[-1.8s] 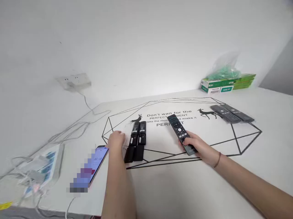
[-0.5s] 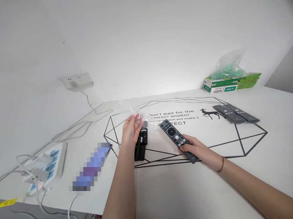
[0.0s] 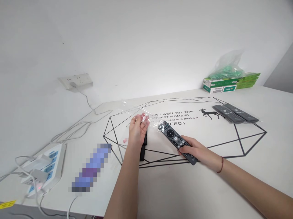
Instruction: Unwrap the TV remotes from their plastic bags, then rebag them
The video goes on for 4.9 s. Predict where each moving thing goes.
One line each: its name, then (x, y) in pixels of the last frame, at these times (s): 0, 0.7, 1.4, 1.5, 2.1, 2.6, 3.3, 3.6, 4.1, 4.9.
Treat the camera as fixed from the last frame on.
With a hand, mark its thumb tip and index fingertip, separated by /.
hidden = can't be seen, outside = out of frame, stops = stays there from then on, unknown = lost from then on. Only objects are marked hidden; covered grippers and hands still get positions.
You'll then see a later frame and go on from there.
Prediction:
black TV remote: (178, 142) (177, 144) (177, 146) (177, 145) (180, 141) (171, 133) (171, 125) (173, 121) (174, 116) (178, 114)
clear plastic bag: (140, 114) (139, 116) (141, 117) (146, 121) (158, 121) (169, 130) (170, 124) (173, 121) (174, 117) (178, 115)
left hand: (139, 114)/(139, 116) (140, 117)/(138, 118) (143, 116)/(143, 117) (146, 116)/(147, 116) (162, 120)/(149, 119) (163, 122)/(166, 122) (177, 126)/(180, 129) (186, 131)/(185, 133) (186, 132)/(185, 130) (186, 135)/(177, 118)
right hand: (180, 150)/(180, 150) (179, 149)/(180, 151) (180, 152)/(181, 154) (180, 150)/(181, 152) (179, 143)/(180, 145) (181, 143)/(176, 133) (183, 139)/(179, 130) (185, 136)/(181, 128) (185, 131)/(182, 123) (187, 132)/(179, 123)

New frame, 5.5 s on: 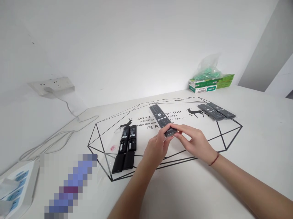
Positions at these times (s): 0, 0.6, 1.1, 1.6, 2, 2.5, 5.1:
black TV remote: (163, 120) (167, 122) (171, 119) (171, 121) (166, 124) (184, 120) (203, 114)
clear plastic bag: (163, 120) (167, 122) (171, 119) (171, 121) (166, 124) (184, 120) (203, 114)
left hand: (173, 137)/(169, 126) (167, 135)/(168, 125) (166, 137)/(171, 125) (169, 134)/(167, 133) (161, 128)/(167, 132) (187, 122)/(186, 119) unknown
right hand: (177, 134)/(168, 126) (180, 138)/(170, 130) (180, 136)/(172, 133) (182, 135)/(173, 133) (178, 137)/(168, 136) (168, 153)/(163, 149) unknown

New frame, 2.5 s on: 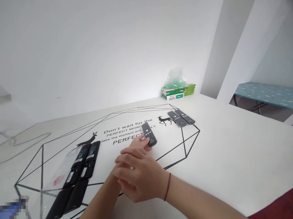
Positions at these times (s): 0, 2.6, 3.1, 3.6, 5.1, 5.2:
black TV remote: (149, 134) (170, 124) stops
clear plastic bag: (149, 134) (170, 124) stops
black TV remote: (91, 159) (91, 159) (91, 159) (91, 159) (118, 155) (121, 153)
black battery cover: (77, 195) (77, 195) (77, 195) (77, 195) (127, 179) (132, 172)

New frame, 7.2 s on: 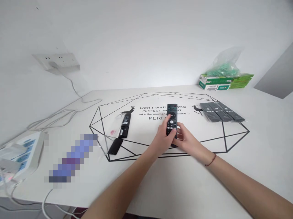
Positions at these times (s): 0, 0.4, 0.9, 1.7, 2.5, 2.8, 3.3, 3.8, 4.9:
black TV remote: (172, 120) (170, 127) (170, 127) (165, 136) (163, 138) (164, 134) (157, 128) (159, 121) (154, 117)
clear plastic bag: hidden (113, 134) (114, 132) (127, 111) (132, 114) (152, 119) (157, 128) (160, 122) (156, 121)
left hand: (176, 127)/(172, 115) (112, 125)/(108, 123) (112, 126)/(110, 125) (122, 107)/(120, 105) (125, 107)/(123, 106) (149, 111)/(146, 108) (150, 115)/(152, 115) (163, 121)/(164, 121) (159, 118)/(160, 121)
right hand: (169, 138)/(169, 125) (169, 139)/(168, 128) (169, 139)/(167, 129) (170, 143)/(166, 139) (166, 146)/(160, 137) (173, 131)/(165, 137) (168, 141)/(164, 130) (170, 134)/(169, 126) (178, 137)/(170, 133)

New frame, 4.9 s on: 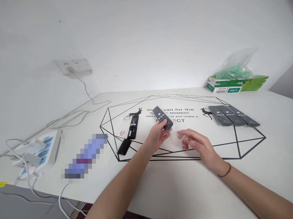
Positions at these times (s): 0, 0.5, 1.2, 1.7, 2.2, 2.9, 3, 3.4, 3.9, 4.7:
black TV remote: (163, 119) (174, 119) (176, 120) (174, 125) (173, 128) (179, 124) (178, 124) (178, 124) (177, 123) (182, 120)
clear plastic bag: (165, 123) (175, 125) (176, 123) (174, 126) (173, 129) (179, 124) (178, 124) (178, 124) (177, 123) (182, 120)
left hand: (168, 120)/(168, 123) (178, 128)/(178, 128) (182, 129)/(181, 130) (182, 131)/(177, 136) (178, 133)/(177, 135) (189, 141)/(180, 131) (192, 148)/(180, 133) (183, 134)/(180, 136) (186, 135)/(182, 133) (182, 129)/(176, 133)
right hand: (188, 140)/(179, 135) (176, 139)/(178, 142) (176, 141)/(179, 141) (178, 148)/(177, 150) (179, 141)/(179, 143) (183, 132)/(188, 136) (184, 132)/(188, 137) (187, 129)/(188, 133) (185, 134)/(191, 137) (185, 130)/(185, 135)

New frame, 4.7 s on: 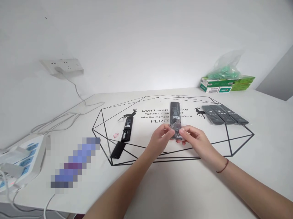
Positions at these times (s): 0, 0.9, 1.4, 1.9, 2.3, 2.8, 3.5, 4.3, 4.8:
black TV remote: (176, 121) (180, 122) (181, 122) (184, 122) (182, 124) (181, 121) (239, 93) (244, 107) (246, 110)
clear plastic bag: (176, 121) (180, 122) (181, 122) (184, 122) (182, 124) (181, 121) (239, 93) (244, 107) (246, 110)
left hand: (176, 130)/(170, 134) (179, 134)/(174, 119) (177, 130)/(180, 120) (177, 131)/(175, 131) (177, 129)/(182, 133) (177, 127)/(178, 133) (182, 121)/(176, 116) (189, 134)/(189, 127) (189, 134)/(193, 131)
right hand: (179, 130)/(179, 136) (181, 129)/(185, 129) (182, 128)/(185, 135) (181, 132)/(189, 137) (176, 136)/(182, 137) (179, 132)/(179, 133) (221, 104)/(213, 110) (249, 109)/(252, 111) (249, 107)/(242, 106)

